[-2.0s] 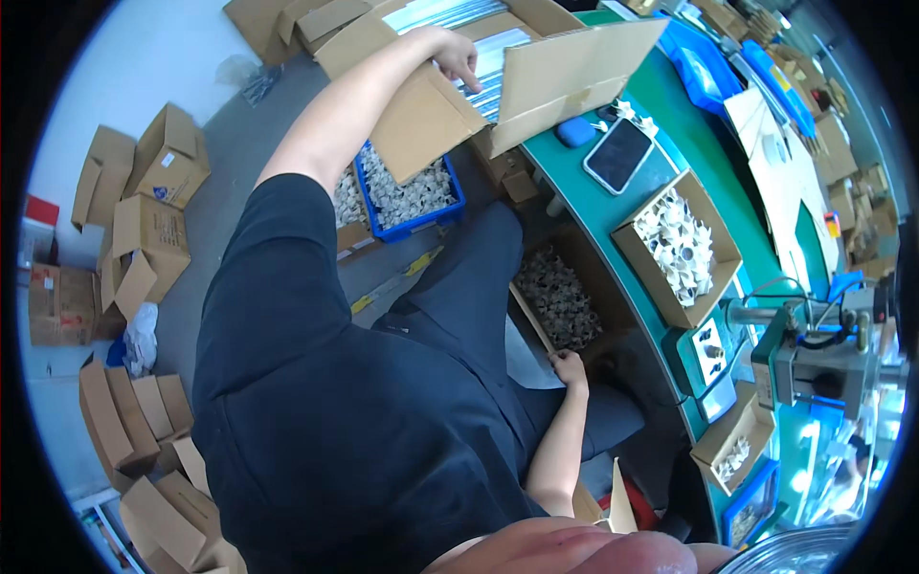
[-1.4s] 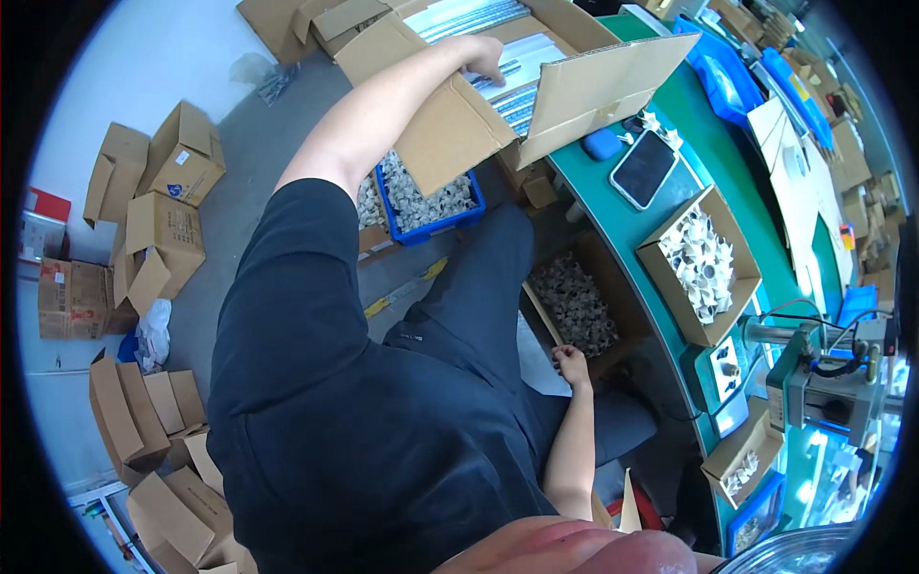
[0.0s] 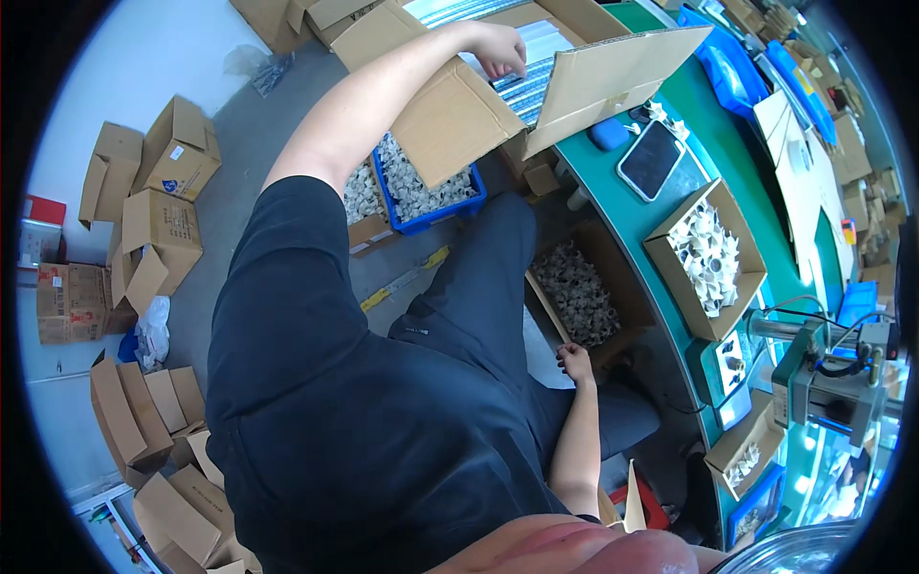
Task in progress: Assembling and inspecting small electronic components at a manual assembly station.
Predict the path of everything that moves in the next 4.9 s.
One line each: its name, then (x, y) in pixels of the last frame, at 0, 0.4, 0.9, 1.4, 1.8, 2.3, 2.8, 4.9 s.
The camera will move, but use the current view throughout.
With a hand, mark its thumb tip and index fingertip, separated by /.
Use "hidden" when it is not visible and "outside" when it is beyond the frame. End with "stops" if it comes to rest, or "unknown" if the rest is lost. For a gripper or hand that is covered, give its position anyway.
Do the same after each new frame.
stack of metal rings: hidden hidden hidden hidden (539, 40) (529, 46) (463, 41) (540, 365)
left hand: (521, 78)/(518, 64) (541, 70)/(523, 62) (523, 64)/(501, 58) (532, 62)/(521, 50) (547, 50)/(530, 39) (559, 27)/(542, 43) outside/(541, 18) (566, 363)/(552, 376)
right hand: (560, 349)/(557, 350) (560, 350)/(557, 352) (560, 352)/(558, 354) (560, 349)/(558, 352) (563, 351)/(561, 354) (559, 346)/(558, 349) (559, 342)/(568, 334) (753, 456)/(761, 456)

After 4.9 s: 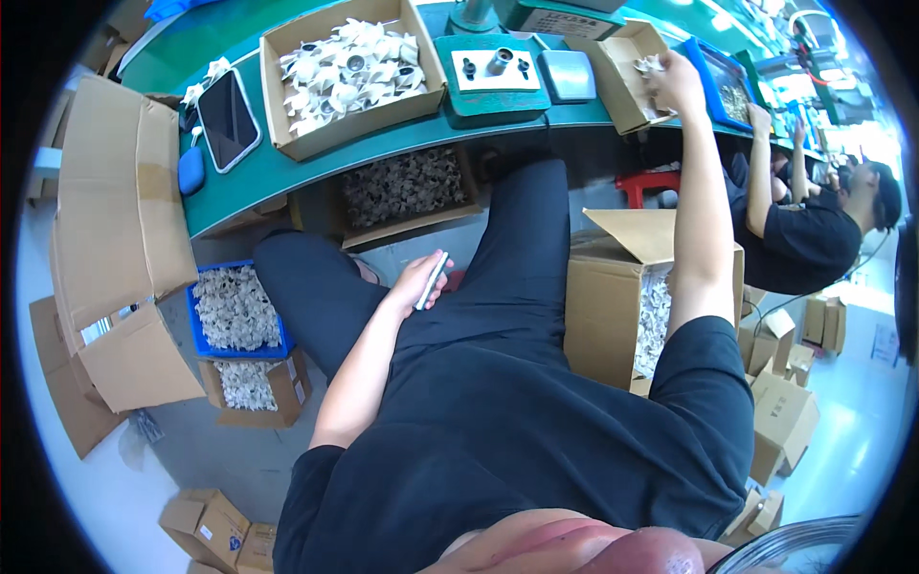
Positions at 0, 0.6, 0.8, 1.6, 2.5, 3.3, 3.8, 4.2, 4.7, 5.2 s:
stack of metal rings: (431, 280) (428, 282) (424, 281) (425, 272) (419, 272) (407, 262) (432, 289) (437, 279) stops
white plastic fan impeller: (649, 66) (515, 46) (507, 56) (511, 57) (536, 49) hidden hidden hidden hidden hidden
small metal ring: hidden hidden hidden hidden hidden (427, 197) (488, 47) (497, 56) stops
white plastic fan impeller: hidden hidden hidden hidden hidden hidden hidden hidden (633, 36) (510, 49)
left hand: (437, 251)/(449, 268) (432, 250)/(445, 266) (428, 250)/(441, 266) (427, 244)/(440, 257) (415, 243)/(430, 257) (404, 220)/(435, 242) (432, 252)/(451, 277) (440, 247)/(449, 271) (436, 242)/(448, 265) (432, 243)/(445, 265)
right hand: (650, 66)/(657, 57) (531, 39)/(514, 44) (519, 47)/(507, 49) (524, 54)/(520, 51) (504, 57)/(526, 36) (438, 205)/(428, 192) (478, 59)/(488, 52) (635, 64)/(643, 55) (623, 37)/(619, 34) (514, 43)/(507, 54)

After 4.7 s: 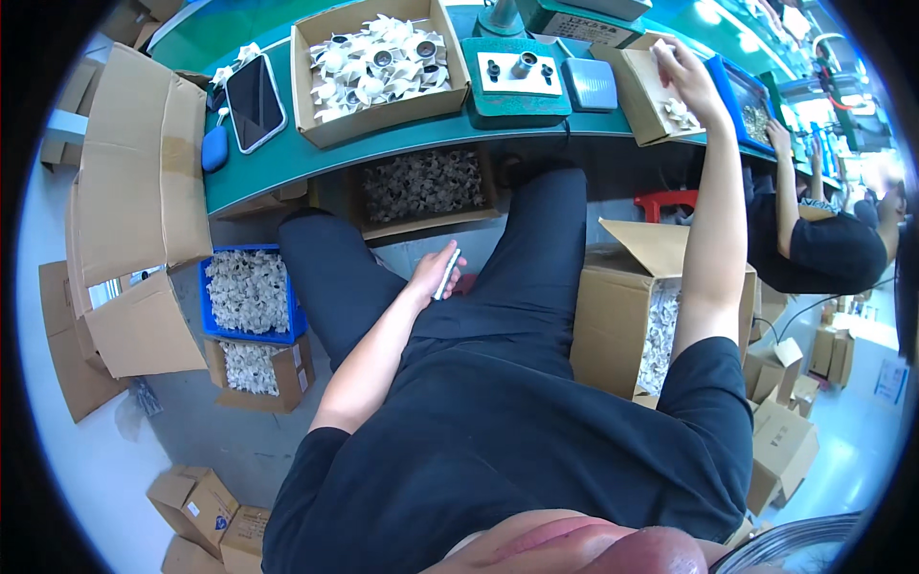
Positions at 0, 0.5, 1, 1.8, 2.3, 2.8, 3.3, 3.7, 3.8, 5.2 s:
stack of metal rings: (447, 274) (446, 273) (450, 270) (443, 267) (440, 262) (428, 253) (435, 256) (441, 265) (444, 270) hidden
white plastic fan impeller: (663, 52) (541, 54) (536, 61) (536, 62) (482, 77) hidden hidden hidden hidden hidden
small metal ring: hidden hidden hidden hidden hidden (438, 229) (535, 60) (524, 60) stops
left hand: (454, 240)/(463, 264) (450, 241)/(460, 264) (456, 240)/(464, 265) (445, 238)/(458, 254) (443, 236)/(454, 251) (422, 220)/(448, 243) (432, 227)/(448, 249) (451, 239)/(461, 259) (456, 243)/(464, 262) unknown
right hand: (654, 52)/(650, 49) (544, 49)/(538, 59) (526, 55)/(544, 77) (542, 62)/(539, 58) (469, 78)/(490, 53) (444, 226)/(434, 208) (524, 62)/(535, 49) (578, 54)/(582, 40) (678, 83)/(683, 81) (598, 53)/(596, 52)

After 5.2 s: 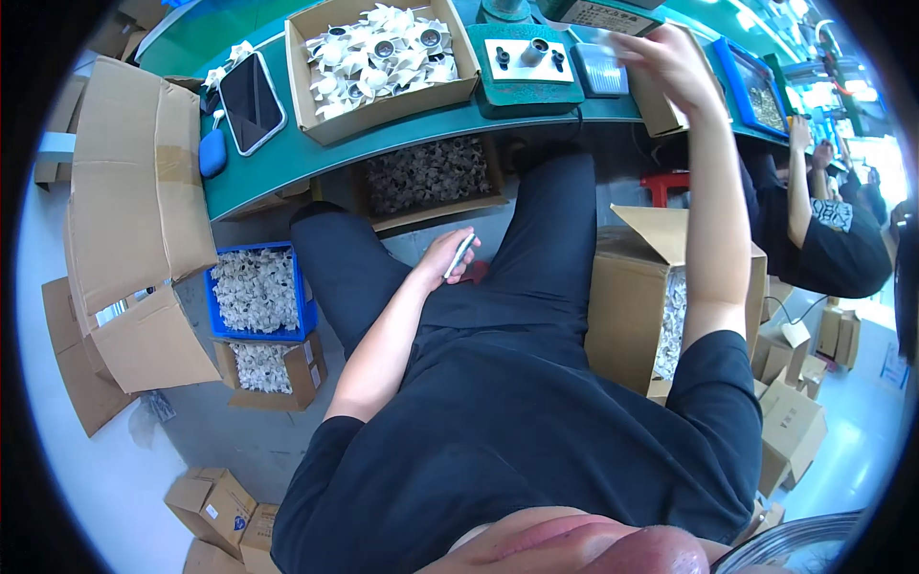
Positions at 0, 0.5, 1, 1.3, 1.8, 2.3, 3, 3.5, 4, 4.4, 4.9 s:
stack of metal rings: hidden (458, 254) (462, 253) (450, 251) (444, 248) (446, 235) (476, 259) stops
white plastic fan impeller: (603, 42) (550, 47) (550, 45) (550, 45) (552, 47) hidden hidden hidden hidden hidden hidden
white plastic fan impeller: hidden hidden hidden hidden hidden hidden hidden (681, 100) (679, 89) (554, 47) (534, 52)
right hand: (614, 39)/(610, 38) (557, 45)/(567, 60) (602, 40)/(607, 38) (584, 40)/(575, 37) (529, 58)/(549, 31) (465, 185)/(456, 155) (525, 42)/(536, 34) (680, 92)/(685, 91) (674, 83)/(681, 76) (562, 41)/(559, 37) (537, 46)/(541, 54)

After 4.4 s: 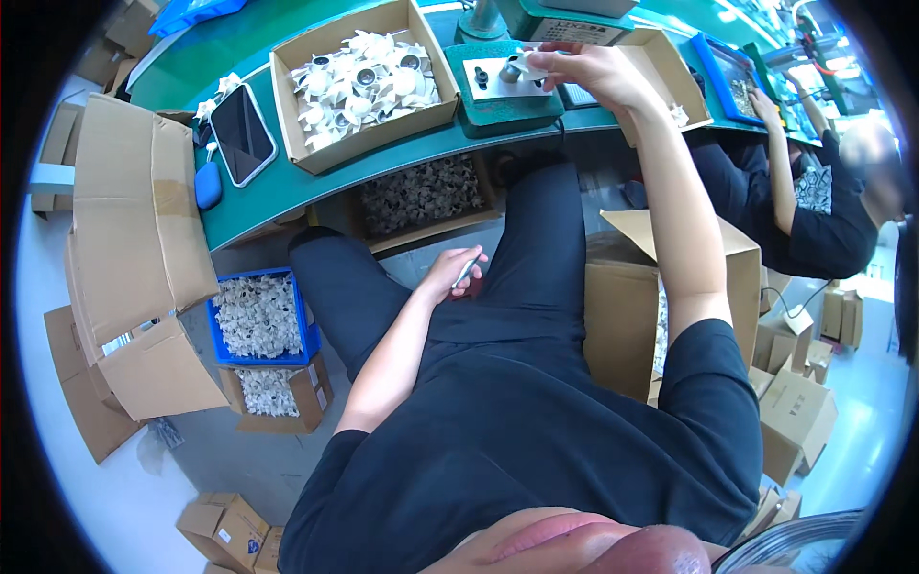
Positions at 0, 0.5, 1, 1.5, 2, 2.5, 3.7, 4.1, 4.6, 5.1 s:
stack of metal rings: (465, 271) (465, 271) (452, 263) (397, 249) (228, 165) (407, 279) (440, 259) (445, 252) (453, 252) (447, 257)
white plastic fan impeller: (530, 62) (512, 67) (519, 69) (448, 81) hidden hidden hidden hidden hidden hidden
small metal ring: hidden hidden hidden hidden hidden (424, 251) (517, 66) stops
white plastic fan impeller: (678, 115) (678, 115) (678, 115) (678, 115) (678, 115) (678, 115) (678, 115) (651, 102) (604, 83) (532, 64)
left hand: (479, 246)/(486, 260) (476, 247)/(482, 260) (455, 236)/(466, 248) (385, 221)/(402, 221) (234, 147)/(237, 146) (395, 242)/(418, 252) (444, 235)/(459, 244) (446, 236)/(458, 245) (460, 226)/(469, 235) (450, 238)/(459, 249)
right hand: (537, 56)/(535, 52) (514, 62)/(519, 68) (545, 67)/(540, 54) (451, 87)/(473, 43) (494, 134)/(490, 121) (422, 253)/(414, 244) (529, 70)/(536, 52) (681, 115)/(686, 108) (690, 71)/(684, 66) (548, 45)/(538, 45)

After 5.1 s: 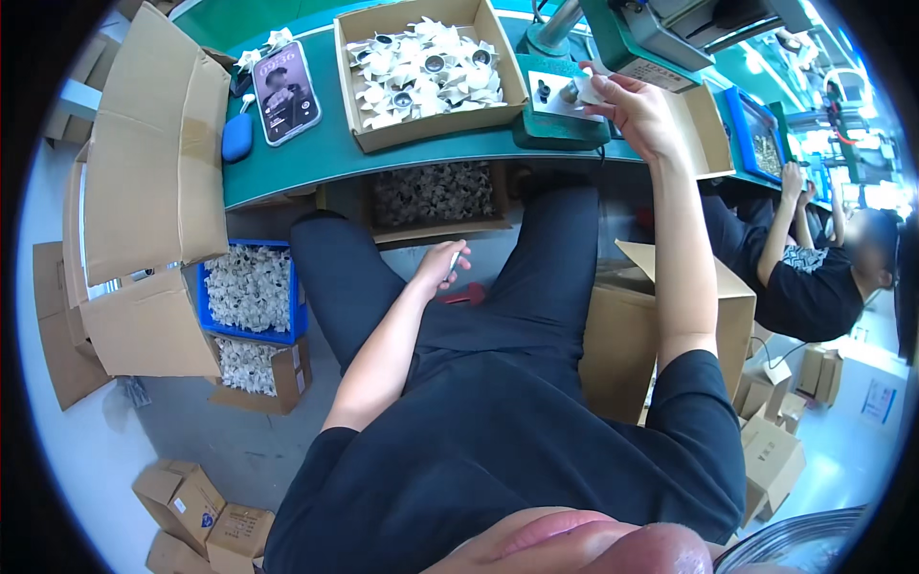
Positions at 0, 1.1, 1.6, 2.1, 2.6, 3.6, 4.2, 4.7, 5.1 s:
stack of metal rings: (454, 260) (444, 280) (453, 263) (447, 259) (450, 278) (450, 269) stops
white plastic fan impeller: (587, 89) (587, 96) (529, 66) hidden hidden hidden hidden hidden hidden
small metal ring: hidden hidden hidden (473, 237) (586, 86) (563, 83) (563, 83) (563, 83) hidden
white plastic fan impeller: hidden hidden hidden hidden hidden hidden (660, 84) (578, 73) (576, 86)
right hand: (600, 74)/(587, 71) (555, 96)/(562, 78) (470, 67)/(494, 31) (468, 257)/(461, 238) (569, 95)/(574, 78) (673, 124)/(669, 125) (660, 92)/(664, 86) (583, 88)/(582, 70) (570, 95)/(576, 74)

